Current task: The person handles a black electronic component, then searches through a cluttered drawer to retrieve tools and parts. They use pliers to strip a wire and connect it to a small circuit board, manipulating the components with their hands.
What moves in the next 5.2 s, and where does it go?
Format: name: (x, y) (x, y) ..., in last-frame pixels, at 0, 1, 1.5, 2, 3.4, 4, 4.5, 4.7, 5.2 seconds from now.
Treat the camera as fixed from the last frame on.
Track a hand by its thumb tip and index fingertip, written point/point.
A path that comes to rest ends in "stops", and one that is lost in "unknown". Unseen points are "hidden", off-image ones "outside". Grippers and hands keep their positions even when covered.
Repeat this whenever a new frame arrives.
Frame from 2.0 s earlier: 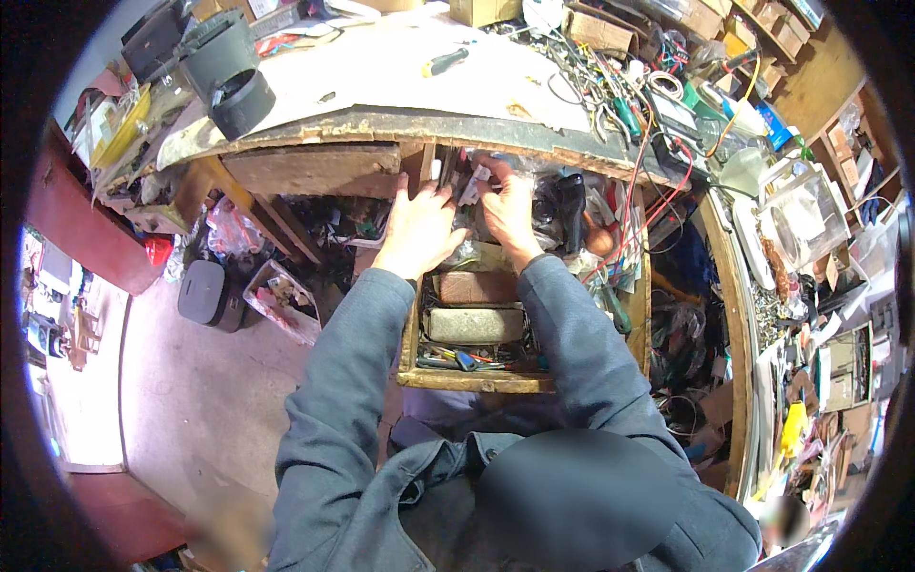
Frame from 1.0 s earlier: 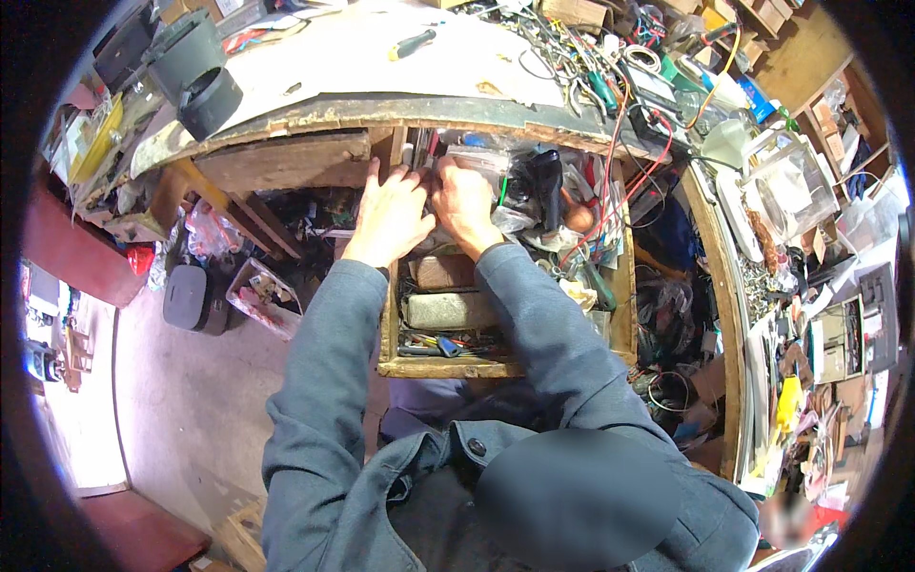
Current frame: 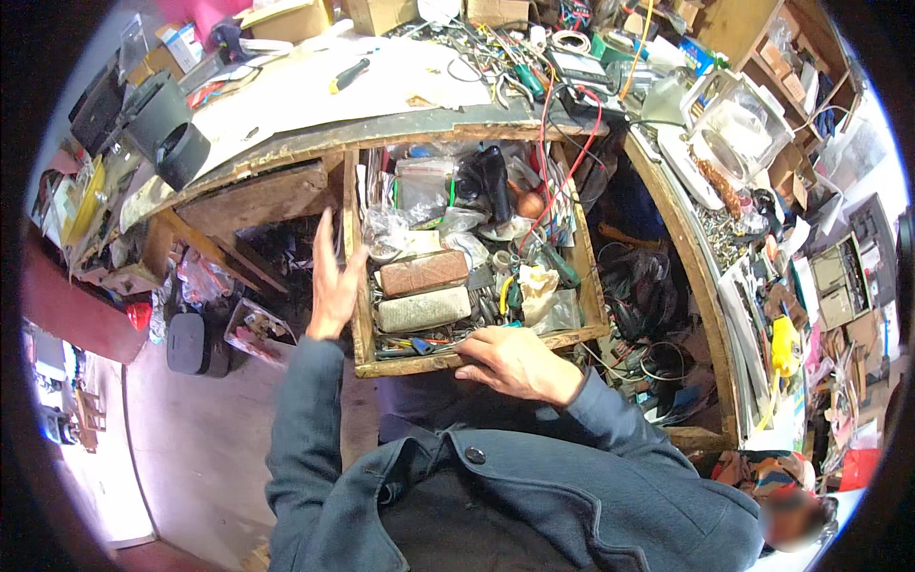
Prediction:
wooden drawer: (472, 255) (471, 258) (469, 251) (459, 227) stops
yellow-handled pliers: (505, 293) (505, 293) (505, 293) (505, 293) (505, 293) (505, 293) (505, 293) (505, 293) (469, 229)
crumpled cream cloth: (536, 290) (536, 290) (536, 290) (536, 290) (536, 290) (536, 290) (512, 248) stops
left hand: (363, 249)/(328, 215) (343, 334)/(361, 319) (318, 312)/(344, 295) (319, 270)/(338, 261) (393, 237)/(395, 234) (389, 234)/(392, 235) (392, 236)/(394, 236) (392, 238)/(393, 236) (405, 243)/(403, 232)
right hand: (462, 371)/(468, 352) (457, 370)/(468, 351) (450, 349)/(462, 321) (431, 306)/(451, 291) (449, 166)/(454, 167) (518, 191)/(522, 180) (531, 237)/(537, 223) (527, 232)/(525, 221) (503, 222)/(496, 215)

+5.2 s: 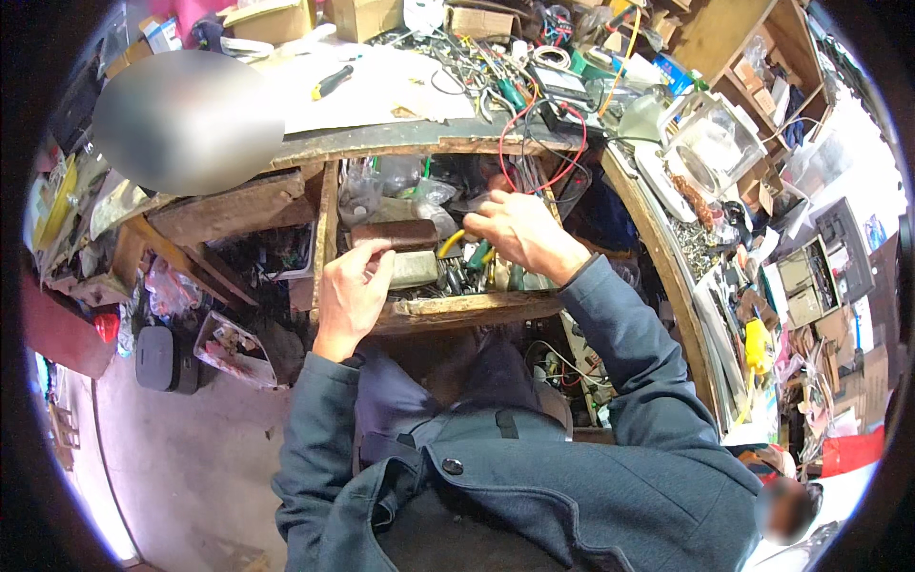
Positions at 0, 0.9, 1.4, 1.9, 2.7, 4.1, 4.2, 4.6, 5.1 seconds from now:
yellow-handled pliers: (453, 242) (391, 305) (376, 406) (400, 425) (389, 408) (374, 395) (374, 381) (379, 379) (373, 360)
left hand: (389, 256)/(386, 245) (370, 286)/(374, 282) (391, 394)/(384, 410) (422, 425)/(394, 428) (397, 408)/(393, 425) (381, 387)/(388, 410) (360, 382)/(387, 402) (390, 369)/(392, 341) (363, 362)/(367, 357)
right hand: (485, 235)/(478, 228) (413, 311)/(398, 307) (425, 415)/(424, 396) (423, 434)/(423, 422) (426, 423)/(436, 414) (401, 398)/(412, 396) (399, 376)/(408, 381) (390, 356)/(393, 383) (404, 368)/(390, 375)

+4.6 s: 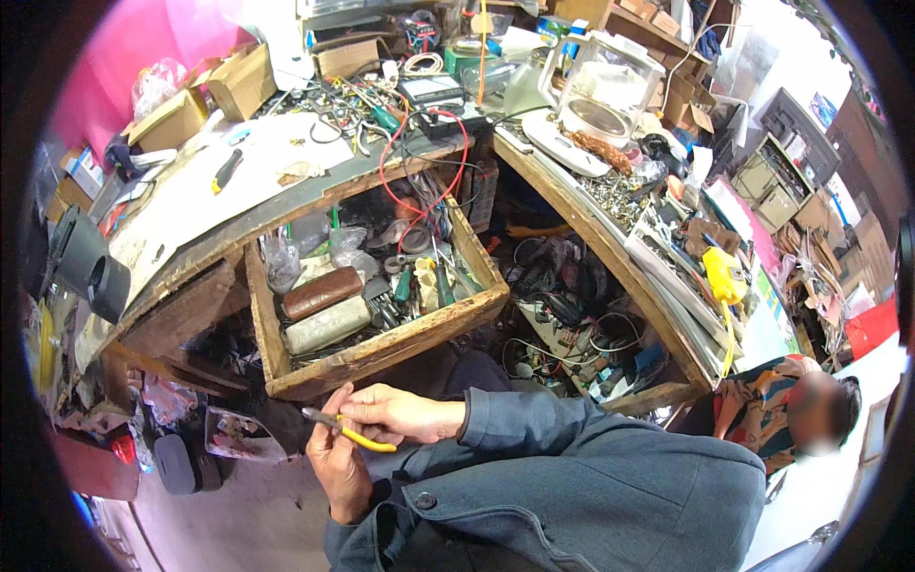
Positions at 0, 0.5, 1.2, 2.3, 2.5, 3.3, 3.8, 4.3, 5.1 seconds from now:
yellow-handled pliers: (345, 429) (335, 412) (343, 454) (339, 429) (331, 428) (326, 434) (337, 423) (346, 399) (365, 92)
left hand: (345, 418)/(341, 392) (322, 418)/(326, 412) (337, 457)/(353, 469) (348, 423)/(346, 442) (331, 425)/(335, 450) (342, 426)/(335, 415) (329, 418)/(340, 401) (336, 397)/(330, 359) (334, 320)/(318, 330)
right hand: (341, 406)/(353, 430) (355, 414)/(350, 423) (387, 463)/(380, 448) (357, 434)/(362, 424) (362, 436)/(371, 426) (351, 442)/(353, 428) (364, 430)/(365, 412) (363, 420)/(342, 391) (371, 79)/(373, 76)

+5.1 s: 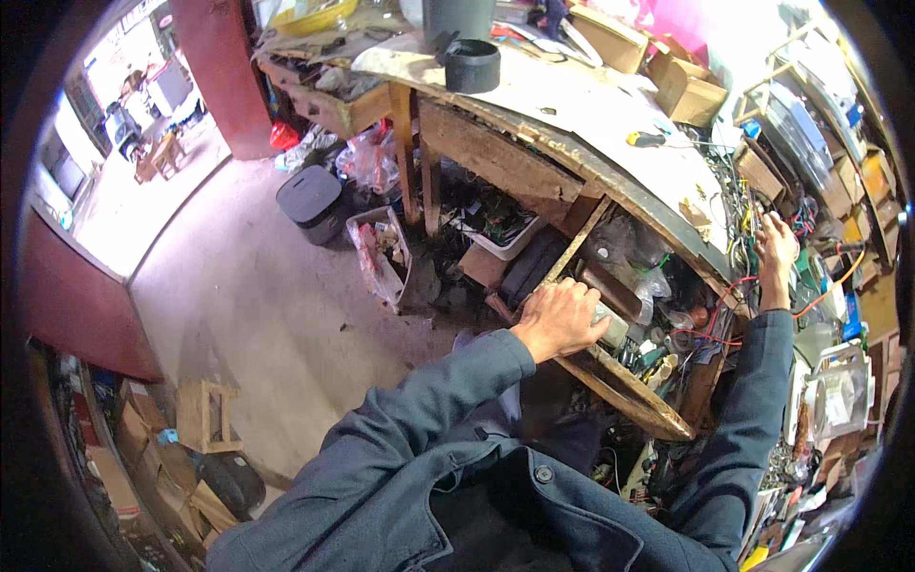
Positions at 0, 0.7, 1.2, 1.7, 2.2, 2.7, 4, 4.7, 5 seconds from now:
yellow-handled pliers: (755, 217) (732, 207) stops
red test lead: (722, 322) (722, 322) (712, 314) (738, 319) (740, 316) (808, 238) (808, 323) stops
left hand: (607, 319)/(586, 307) (599, 316)/(577, 314) (599, 316)/(577, 313) (597, 315)/(577, 311) (598, 314)/(576, 312) (595, 317)/(571, 316) stops
right hand: (766, 215)/(765, 212) (753, 313)/(751, 306) (686, 343)/(697, 330) (734, 313)/(735, 318) (738, 305)/(737, 310) (821, 221)/(817, 221) (765, 295)/(758, 274) (688, 351)/(698, 332) (644, 372)/(648, 366)

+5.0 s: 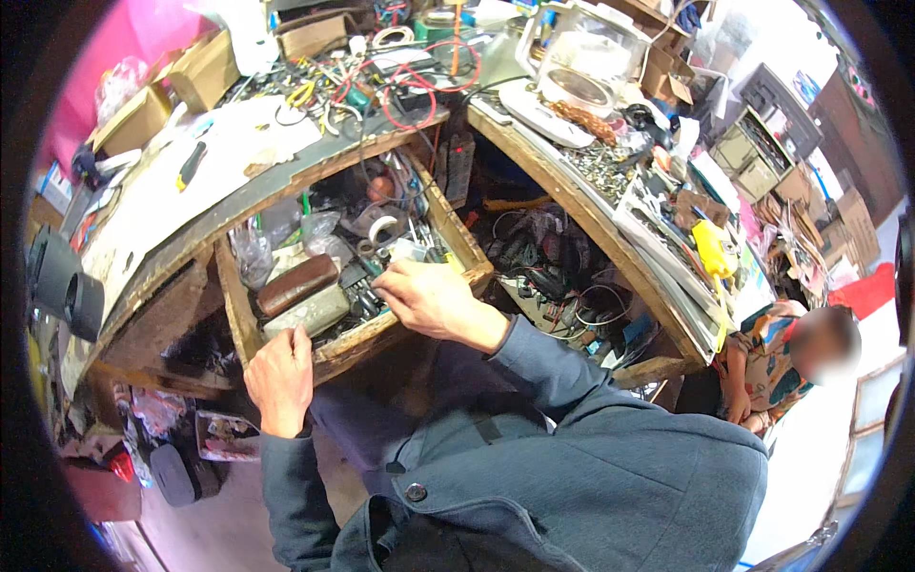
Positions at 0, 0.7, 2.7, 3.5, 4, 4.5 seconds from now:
left hand: (298, 327)/(294, 346) (276, 328)/(271, 324) stops

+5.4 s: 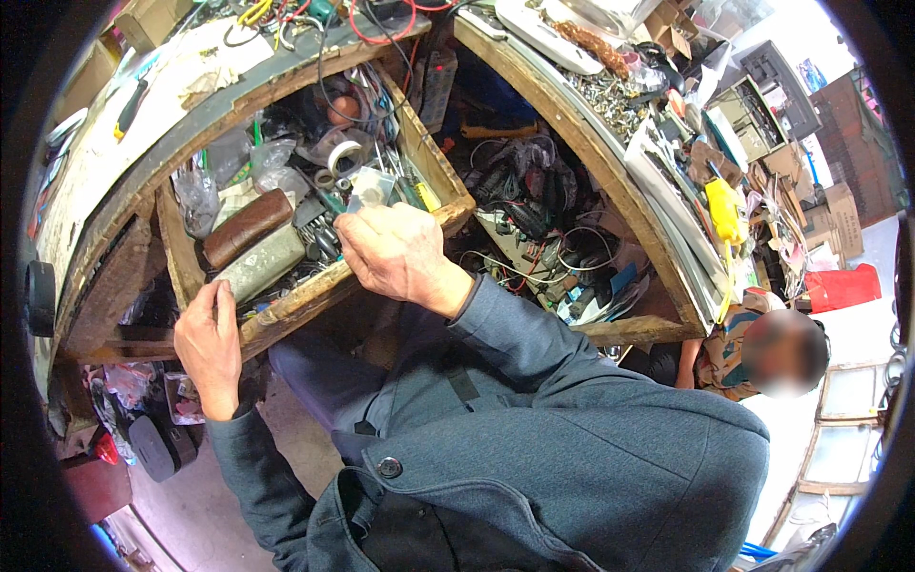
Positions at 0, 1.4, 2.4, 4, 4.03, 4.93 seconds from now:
right hand: (348, 241)/(348, 230) (449, 184)/(445, 180) (569, 156)/(563, 156) (560, 152)/(552, 166) (559, 152)/(550, 165) (536, 170)/(540, 156)

